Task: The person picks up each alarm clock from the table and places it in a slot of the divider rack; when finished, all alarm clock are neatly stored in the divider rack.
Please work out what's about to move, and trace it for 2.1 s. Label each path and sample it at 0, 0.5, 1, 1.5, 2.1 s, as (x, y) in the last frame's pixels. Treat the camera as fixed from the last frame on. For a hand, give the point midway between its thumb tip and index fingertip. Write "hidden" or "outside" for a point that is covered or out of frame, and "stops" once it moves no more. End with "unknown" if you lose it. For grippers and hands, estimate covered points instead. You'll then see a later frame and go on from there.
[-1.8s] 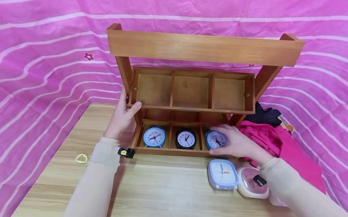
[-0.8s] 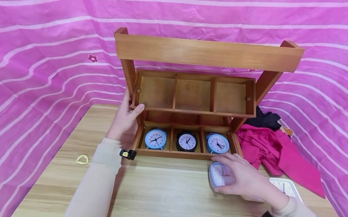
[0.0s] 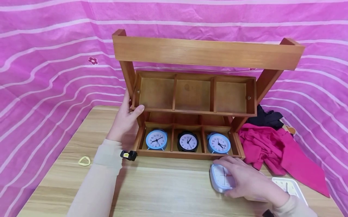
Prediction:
light blue square alarm clock: (224, 178) (223, 179) (219, 163) (216, 131) (191, 104)
right hand: (217, 179) (216, 180) (213, 165) (208, 133) (183, 106)

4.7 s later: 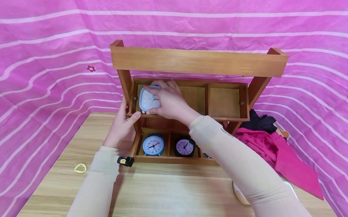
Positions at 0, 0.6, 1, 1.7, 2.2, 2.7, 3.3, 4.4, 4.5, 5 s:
right hand: (142, 99) (142, 100) (142, 100) (146, 101) (160, 105) (175, 116) (197, 132) (223, 167) (224, 170) (228, 180)

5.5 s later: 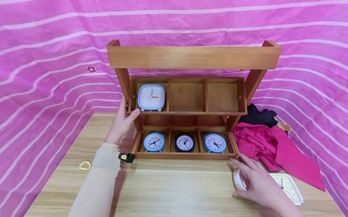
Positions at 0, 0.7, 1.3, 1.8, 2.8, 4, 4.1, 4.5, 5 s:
pink rounded alarm clock: (248, 183) (247, 181) (247, 178) (242, 162) (213, 120) (188, 97) (187, 97) (185, 97) (184, 97)
right hand: (230, 178) (234, 187) (233, 182) (228, 165) (202, 123) (176, 98) (175, 98) (174, 97) (173, 95)

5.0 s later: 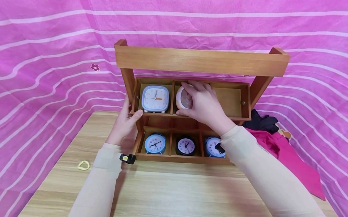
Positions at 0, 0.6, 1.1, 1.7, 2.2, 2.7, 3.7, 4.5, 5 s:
white square alarm clock: (280, 201) (280, 201) (280, 201) (280, 201) (280, 201) (280, 201) (280, 201) (279, 193) (279, 195)
right hand: (178, 98) (177, 101) (177, 101) (183, 102) (196, 111) (213, 128) (248, 176) (265, 193) (268, 195)

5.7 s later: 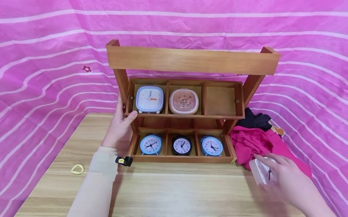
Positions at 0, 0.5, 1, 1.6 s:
white square alarm clock: (266, 172) (252, 140) (228, 108) (218, 100)
right hand: (259, 172) (236, 136) (218, 108) (210, 99)

